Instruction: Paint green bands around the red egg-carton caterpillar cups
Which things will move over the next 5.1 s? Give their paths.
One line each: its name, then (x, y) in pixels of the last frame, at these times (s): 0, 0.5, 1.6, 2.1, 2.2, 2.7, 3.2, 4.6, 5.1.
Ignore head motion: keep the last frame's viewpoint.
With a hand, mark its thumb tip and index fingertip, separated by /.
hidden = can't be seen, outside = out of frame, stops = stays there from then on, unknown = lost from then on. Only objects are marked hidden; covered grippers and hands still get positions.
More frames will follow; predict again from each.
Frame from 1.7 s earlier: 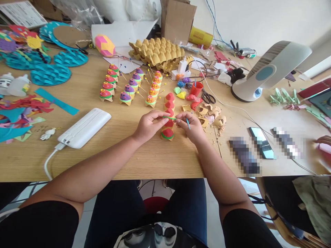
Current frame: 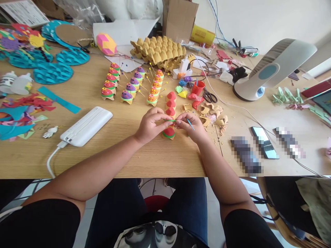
thin blue craft stick: (190, 125) (188, 125) (186, 127) (191, 123) (191, 123) (189, 126) (184, 129) stops
left hand: (172, 122)/(172, 120) (173, 122)/(171, 122) (173, 122)/(172, 122) (172, 121)/(173, 115) (170, 118)/(171, 114) (169, 116)/(168, 113) (169, 120)/(168, 119) (166, 122)/(165, 121) (165, 124)/(165, 122)
right hand: (176, 121)/(178, 121) (173, 124)/(174, 120) (172, 126)/(174, 124) (177, 115)/(178, 121) (178, 115)/(179, 121) (176, 117)/(177, 121) (173, 123)/(174, 126) (173, 125)/(175, 128) (175, 126)/(176, 128)

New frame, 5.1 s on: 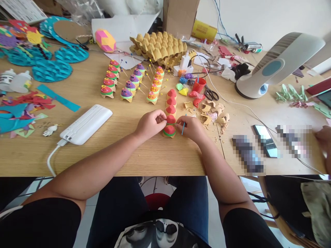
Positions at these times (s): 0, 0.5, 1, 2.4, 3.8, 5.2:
red-topped egg-carton strip: (171, 111) (171, 111) (171, 111) (173, 109) (175, 107) (178, 106)
thin blue craft stick: (183, 128) (184, 127) (184, 127) (185, 122) (197, 112) (190, 115)
thin green clay band: (171, 124) (170, 124) (170, 124) (171, 118) stops
left hand: (165, 122)/(165, 120) (164, 121)/(164, 119) (163, 121)/(163, 117) (164, 117)/(162, 110) (169, 119)/(173, 115) (169, 120)/(174, 115)
right hand: (175, 125)/(176, 126) (178, 124)/(176, 124) (179, 124)/(177, 124) (176, 121)/(183, 119) (189, 107)/(190, 110) (182, 115)/(185, 117)

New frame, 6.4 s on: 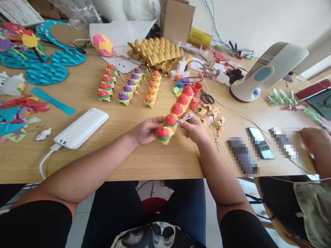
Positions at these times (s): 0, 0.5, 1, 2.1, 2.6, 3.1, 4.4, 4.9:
right hand: (179, 120)/(185, 122) (185, 117)/(188, 120) (178, 122)/(183, 124) (175, 122)/(181, 123) (180, 121)/(185, 123) (178, 122)/(184, 123) (176, 122)/(181, 127) (180, 121)/(185, 126)

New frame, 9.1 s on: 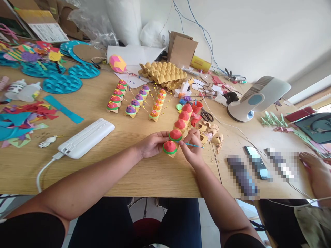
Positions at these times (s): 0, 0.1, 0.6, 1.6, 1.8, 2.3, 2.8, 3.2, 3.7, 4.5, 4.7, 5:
left hand: (172, 139)/(176, 136) (172, 139)/(176, 136) (171, 139)/(176, 136) (172, 139)/(177, 136) (171, 140)/(176, 136) (171, 140)/(176, 136) (173, 141)/(177, 138) (174, 142)/(178, 138) (176, 144)/(179, 142) (175, 146)/(175, 146) stops
right hand: (180, 140)/(184, 144) (180, 140)/(183, 144) (179, 140)/(183, 144) (182, 139)/(186, 144) (179, 140)/(183, 144) (180, 139)/(183, 142) (184, 137)/(188, 141) (186, 137)/(190, 141) (176, 141)/(181, 143) stops

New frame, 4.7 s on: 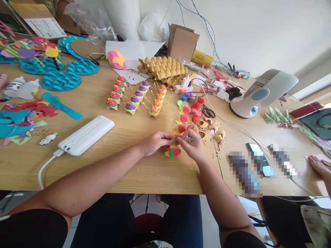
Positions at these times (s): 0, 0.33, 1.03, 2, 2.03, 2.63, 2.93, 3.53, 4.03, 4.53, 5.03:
right hand: (177, 137)/(183, 140) (177, 137)/(182, 140) (178, 136)/(184, 139) (180, 135)/(185, 139) (180, 135)/(185, 139) (179, 136)/(184, 139) (183, 133)/(188, 137) (177, 138)/(182, 141) stops

